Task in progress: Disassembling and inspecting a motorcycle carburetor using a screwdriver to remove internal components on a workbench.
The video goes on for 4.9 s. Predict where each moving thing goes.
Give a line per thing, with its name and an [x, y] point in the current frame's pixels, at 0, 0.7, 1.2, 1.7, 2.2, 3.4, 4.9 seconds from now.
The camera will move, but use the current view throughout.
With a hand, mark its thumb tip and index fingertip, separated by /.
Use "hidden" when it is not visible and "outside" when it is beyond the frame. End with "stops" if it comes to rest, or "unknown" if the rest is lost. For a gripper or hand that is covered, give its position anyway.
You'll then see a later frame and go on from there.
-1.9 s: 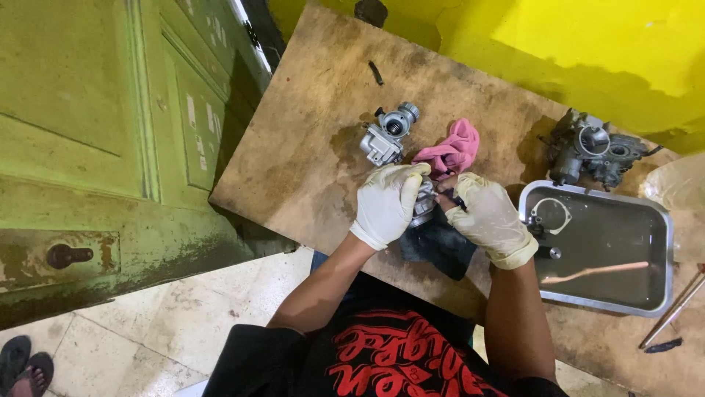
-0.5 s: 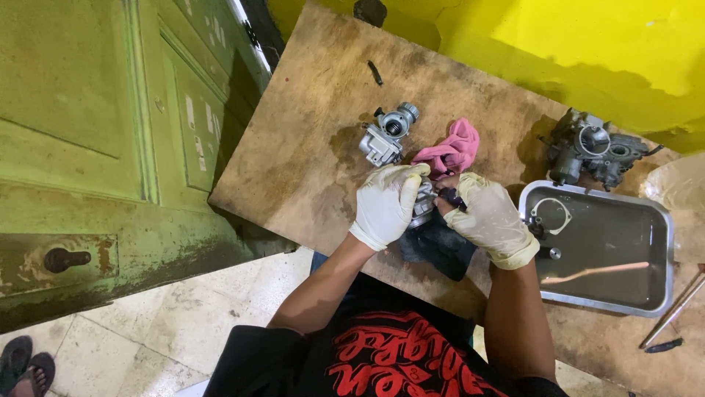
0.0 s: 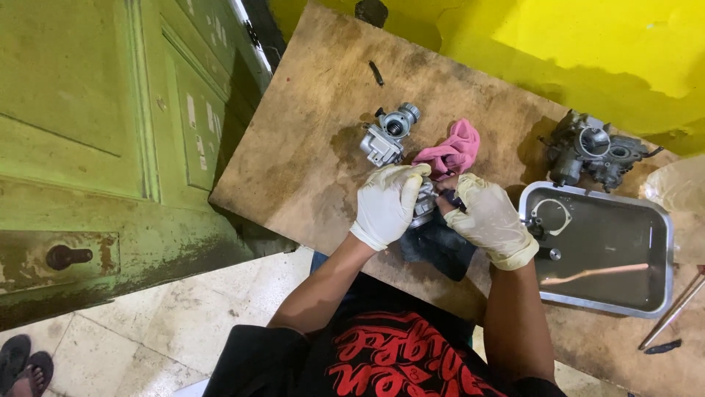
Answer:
purple-handled screwdriver with red collar: [453, 198] [455, 198] [573, 209] [570, 213] [568, 214] [570, 211] [482, 221]
left hand: [425, 176]/[425, 174] [424, 178]/[426, 174] [414, 178]/[427, 170] [415, 178]/[427, 171] [416, 179]/[427, 170] [414, 180]/[425, 170] [408, 181]/[425, 168]
right hand: [437, 200]/[440, 190] [448, 206]/[440, 186] [556, 199]/[566, 198] [556, 211]/[575, 217] [551, 213]/[564, 211] [562, 216]/[579, 219] [409, 221]/[418, 228]

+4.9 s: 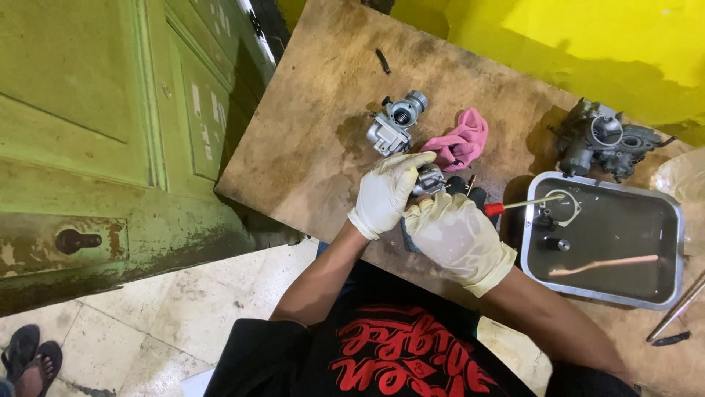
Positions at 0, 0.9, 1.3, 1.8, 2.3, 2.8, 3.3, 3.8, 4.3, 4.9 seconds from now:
purple-handled screwdriver with red collar: [491, 210] [501, 203] [482, 191] [454, 192] [453, 191] [452, 192] [454, 187] [457, 185] [457, 190] [458, 184]
right hand: [417, 209]/[426, 217] [528, 202]/[532, 192] [520, 180]/[523, 175] [450, 192]/[476, 164] [453, 196]/[466, 170] [450, 196]/[474, 162] [480, 176]/[463, 153] [480, 181]/[477, 152] [463, 197]/[470, 164] [453, 185]/[473, 154]

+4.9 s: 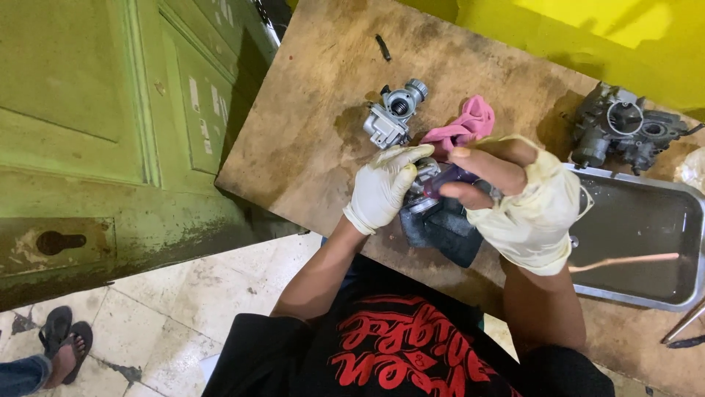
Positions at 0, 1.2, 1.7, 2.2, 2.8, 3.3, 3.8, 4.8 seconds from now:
purple-handled screwdriver with red collar: [444, 182] [522, 200] [495, 206] [488, 210] [477, 199] [466, 186] [445, 185] [429, 189]
right hand: [440, 183]/[459, 150] [432, 210]/[435, 219] [421, 213]/[419, 213] [403, 198]/[400, 195] [448, 191]/[433, 184] [504, 171]/[497, 167] [484, 170]/[472, 163] [450, 186]/[458, 176]

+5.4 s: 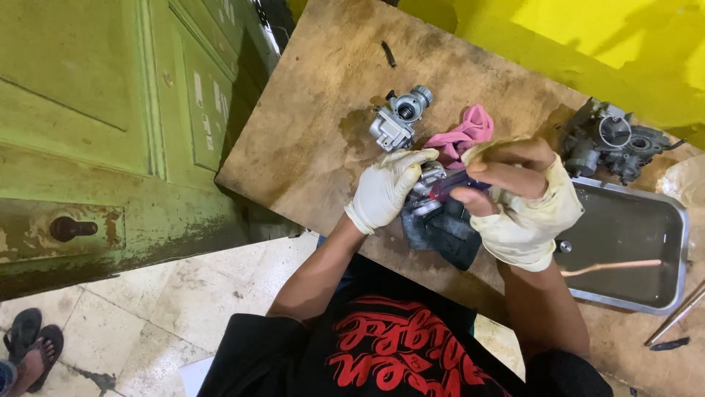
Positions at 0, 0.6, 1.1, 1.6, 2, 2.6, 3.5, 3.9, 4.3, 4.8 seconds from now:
purple-handled screwdriver with red collar: [448, 189] [451, 186] [452, 185] [457, 184] [461, 184] [467, 183] [610, 171] [578, 156] [595, 181] hidden
right hand: [457, 182]/[479, 165] [468, 182]/[467, 156] [459, 176]/[460, 164] [455, 186]/[489, 153] [486, 179]/[497, 147] [498, 180]/[491, 153] [647, 145]/[636, 135] [597, 122]/[589, 114] [609, 148]/[604, 132] [437, 182]/[461, 181]

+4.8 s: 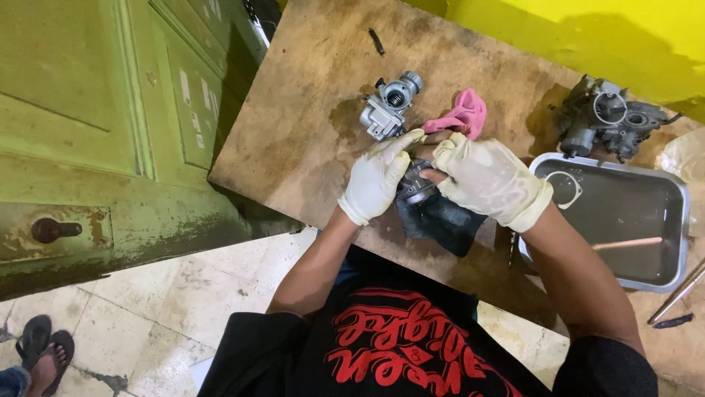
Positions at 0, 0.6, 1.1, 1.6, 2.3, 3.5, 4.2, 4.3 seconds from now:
grey metal carburetor body: [414, 181] [416, 177] [418, 175] [412, 168] [413, 169] [411, 171] [404, 168] [404, 167]
purple-handled screwdriver with red collar: hidden hidden hidden hidden hidden [484, 168] [434, 128] [437, 131]
left hand: [409, 153]/[424, 131] [410, 155]/[424, 134] [405, 155]/[421, 131] [380, 164]/[402, 107] [375, 170]/[388, 109] [389, 165]/[392, 127] [385, 173]/[377, 129] [385, 172]/[375, 128]
right hand: [429, 169]/[453, 166] [440, 170]/[458, 173] [405, 201]/[428, 152] [391, 183]/[439, 169] [392, 186]/[426, 158] [455, 155]/[493, 192] [485, 86]/[464, 84] [488, 90]/[466, 88]

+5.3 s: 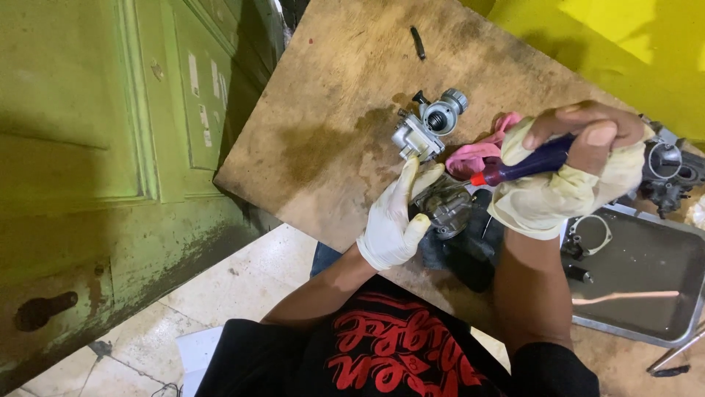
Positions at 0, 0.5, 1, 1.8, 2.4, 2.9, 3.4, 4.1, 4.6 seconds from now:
purple-handled screwdriver with red collar: [509, 170] [501, 183] [488, 195] [479, 187] [474, 179] [474, 184] [475, 175] [483, 165] [486, 175]
left hand: [425, 221]/[414, 162] [423, 223]/[416, 164] [425, 223]/[420, 164] [431, 223]/[424, 164] [430, 220]/[439, 170] [427, 225]/[438, 171] [430, 223]/[438, 172] [427, 223]/[438, 170] [428, 223]/[427, 167]
right hand: [602, 124]/[573, 121] [587, 168]/[535, 166] [577, 201]/[511, 205] [503, 209]/[538, 174] [483, 194]/[507, 153] [497, 178]/[500, 167] [541, 189]/[504, 146] [525, 181]/[506, 134] [513, 164]/[526, 146]

